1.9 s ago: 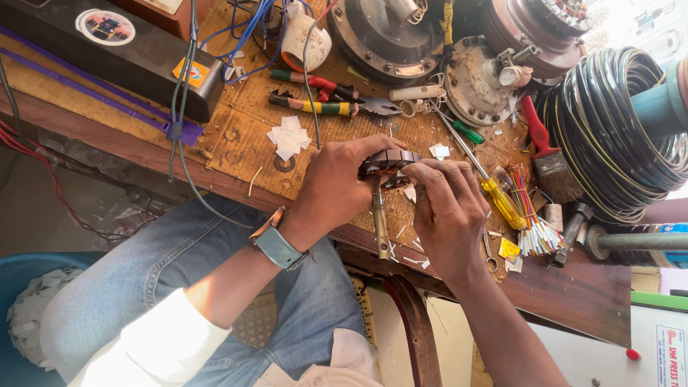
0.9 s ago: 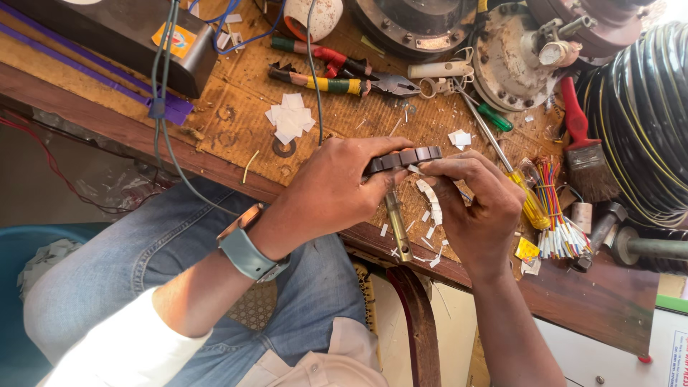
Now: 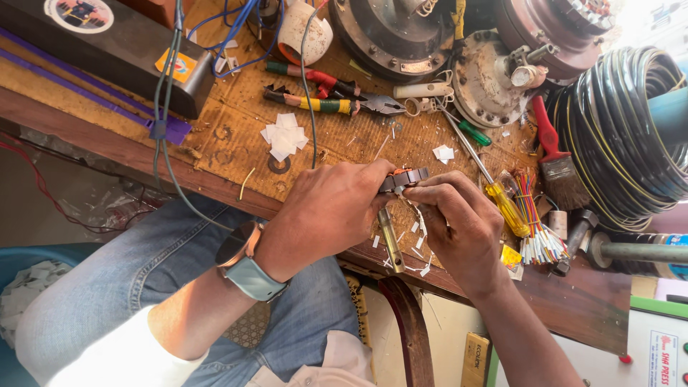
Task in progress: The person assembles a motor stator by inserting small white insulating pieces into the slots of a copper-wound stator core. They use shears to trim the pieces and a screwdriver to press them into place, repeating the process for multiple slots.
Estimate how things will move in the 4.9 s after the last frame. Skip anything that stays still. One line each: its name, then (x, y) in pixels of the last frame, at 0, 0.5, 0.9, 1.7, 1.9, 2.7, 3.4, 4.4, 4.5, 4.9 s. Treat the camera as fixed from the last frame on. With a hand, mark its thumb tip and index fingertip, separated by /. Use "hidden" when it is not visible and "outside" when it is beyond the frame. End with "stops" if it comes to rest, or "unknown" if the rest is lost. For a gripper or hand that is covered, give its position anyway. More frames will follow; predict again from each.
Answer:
copper-wound stator with shaft: (398, 182) (397, 178) (384, 206) (372, 230) (371, 231) (362, 198) (377, 175) (385, 178) stops
small white insulating piece: (399, 190) (393, 203) (388, 213) hidden hidden hidden hidden hidden hidden hidden
left hand: (383, 199)/(390, 174) (383, 196)/(380, 179) (381, 224)/(398, 192) (375, 259)/(368, 233) (375, 255)/(366, 237) (359, 215)/(360, 184) (352, 186)/(382, 157) (370, 184)/(404, 161) (372, 184)/(402, 164) (366, 185)/(392, 169)
right hand: (417, 196)/(415, 190) (416, 201)/(404, 188) (398, 210)/(433, 194) (383, 249)/(396, 229) (384, 248)/(394, 236) (377, 200)/(391, 185) (387, 212)/(410, 195) (393, 209)/(399, 188) (403, 205)/(402, 192) (404, 197)/(398, 200)

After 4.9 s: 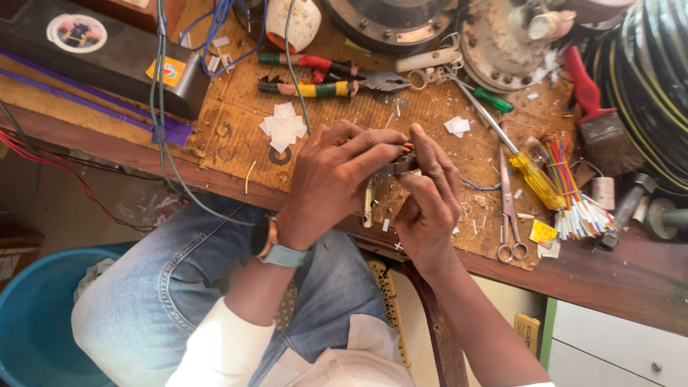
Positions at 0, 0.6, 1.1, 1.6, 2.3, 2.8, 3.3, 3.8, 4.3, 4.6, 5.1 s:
copper-wound stator with shaft: (394, 163) (386, 155) (368, 153) (363, 156) stops
metal scissors: (507, 206) (507, 206) (507, 206) (507, 206) (507, 206) (507, 206) (514, 278) (440, 321) (445, 309) (445, 299) (493, 325)
small white insulating piece: hidden hidden hidden hidden (464, 247) (454, 282) (448, 274) (442, 273) (445, 278) (438, 273) (420, 251)
left hand: (373, 168)/(396, 148) (372, 172)/(394, 116) (363, 164)/(337, 124) (357, 175)/(344, 150) (446, 280)/(442, 248) (452, 285)/(451, 279) (448, 270)/(451, 261) (439, 263)/(439, 265) (442, 269)/(440, 270) (435, 263)/(434, 267) (412, 240)/(419, 242)
right hand: (416, 177)/(408, 180) (432, 195)/(416, 173) (463, 181)/(455, 167) (443, 190)/(443, 169) (473, 258)/(474, 248) (518, 253)/(533, 254) (510, 313)/(541, 273) outside/(416, 336) outside/(430, 342) (448, 386)/(436, 353) (480, 377)/(463, 357)

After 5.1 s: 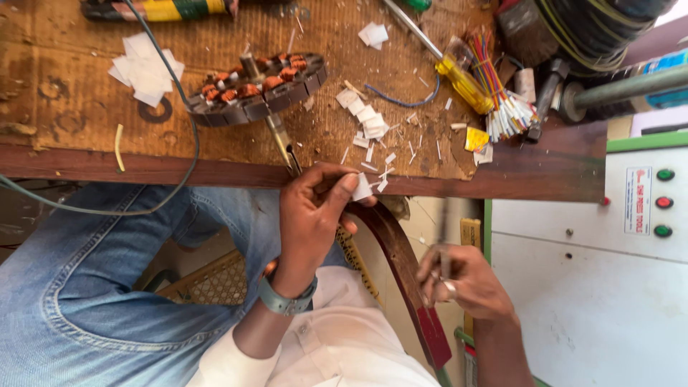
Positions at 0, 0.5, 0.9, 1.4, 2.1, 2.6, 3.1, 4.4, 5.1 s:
metal scissors: (444, 247) (473, 216) (473, 218) (364, 249) (363, 232) (402, 238) (407, 237) (436, 221) (376, 227)
small white insulating piece: (361, 188) (390, 232) (402, 224) (357, 199) (351, 196) (324, 177) (349, 181) (345, 175) (360, 192)
left hand: (351, 178)/(359, 179) (391, 246)/(397, 181) (395, 231)/(396, 221) (352, 197)/(352, 193) (345, 191)/(348, 190) (316, 171)/(322, 167) (345, 188)/(336, 163) (334, 177)/(340, 167) (353, 189)/(359, 184)
right hand: (439, 291)/(421, 277) (402, 240)/(413, 220) (400, 234)/(417, 216) (365, 328)/(345, 271) (376, 303)/(369, 270) (388, 284)/(386, 269) (368, 273)/(370, 249) (406, 281)/(399, 247) (372, 302)/(367, 254)

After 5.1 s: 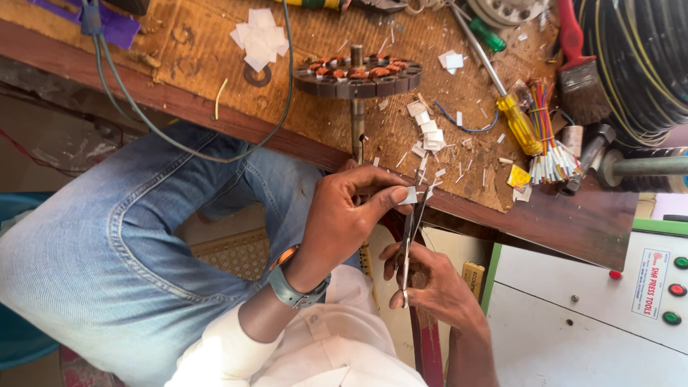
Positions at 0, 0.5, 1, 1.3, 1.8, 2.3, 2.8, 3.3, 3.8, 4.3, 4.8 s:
metal scissors: (410, 234) (413, 237) (472, 217) (490, 164) (506, 165) stops
small white insulating piece: (407, 196) (410, 208) (391, 172) (394, 174) (389, 180) (415, 201) (403, 204) (402, 214) (373, 179) (370, 184) (367, 189)
left hand: (402, 191)/(408, 189) (405, 204)/(403, 202) (387, 169)/(390, 157) (392, 173)/(389, 168) (384, 190)/(381, 187) (412, 202)/(411, 202) (397, 204)/(393, 202) (399, 214)/(397, 207) (361, 187)/(365, 176) (372, 199)/(370, 198) (362, 186)/(356, 185)
right hand: (385, 309)/(387, 263) (397, 320)/(389, 278) (449, 267)/(452, 235) (493, 205)/(489, 187) (393, 182)/(399, 169) (423, 199)/(430, 199) (404, 204)/(410, 194) (426, 235)/(409, 215) (373, 189)/(379, 180) (383, 220)/(395, 204) (371, 192)/(372, 182)

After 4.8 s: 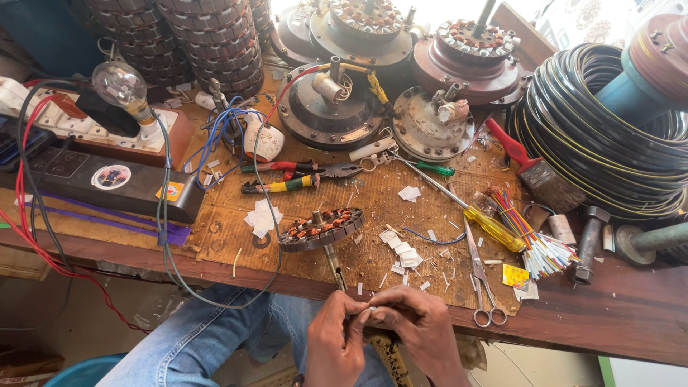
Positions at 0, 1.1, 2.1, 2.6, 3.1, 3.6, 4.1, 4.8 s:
copper-wound stator with shaft: (321, 230) (321, 230) (321, 230) (321, 230) (321, 230) (321, 230) (337, 214) (338, 216)
small white insulating piece: (372, 311) (381, 357) (423, 296) (442, 281) (430, 273) (425, 270) (360, 223) (364, 226)
left hand: (365, 309)/(359, 309) (379, 361)/(378, 344) (324, 275)/(302, 218) unknown
right hand: (378, 312)/(378, 303) (387, 349)/(388, 342) (429, 300)/(430, 290) (449, 287)/(451, 281) (439, 277)/(442, 273) (426, 267)/(433, 262) (368, 217)/(366, 217) (368, 220)/(369, 218)

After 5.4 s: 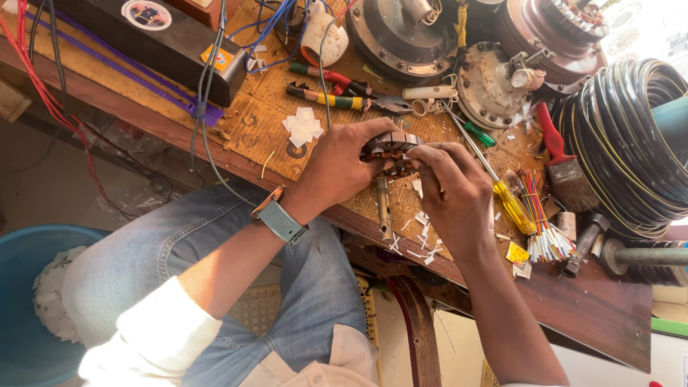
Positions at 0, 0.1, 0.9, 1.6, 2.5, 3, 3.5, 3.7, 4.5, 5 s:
copper-wound stator with shaft: (390, 153) (390, 154) (397, 162) (405, 159) (392, 200) (378, 212) (395, 199) (390, 201) (389, 215) (385, 195)
small white insulating piece: (404, 169) (404, 169) (406, 170) (406, 167) (398, 210) (398, 211) (399, 212) hidden hidden hidden
left hand: (396, 160)/(397, 135) (400, 162)/(402, 135) (395, 171)/(398, 162) (394, 172)/(390, 162) (384, 216)/(400, 185) (380, 242)/(388, 199) (394, 222)/(397, 174) (391, 221)/(382, 186) (389, 246)/(386, 211) (383, 216)/(384, 165)
right hand: (419, 161)/(414, 148) (419, 161)/(415, 148) (416, 169)/(419, 167) (418, 177)/(412, 167) (397, 205)/(416, 182) (393, 229)/(404, 210) (398, 210)/(416, 184) (394, 212)/(408, 189) (406, 236)/(414, 218) (396, 209)/(406, 190)

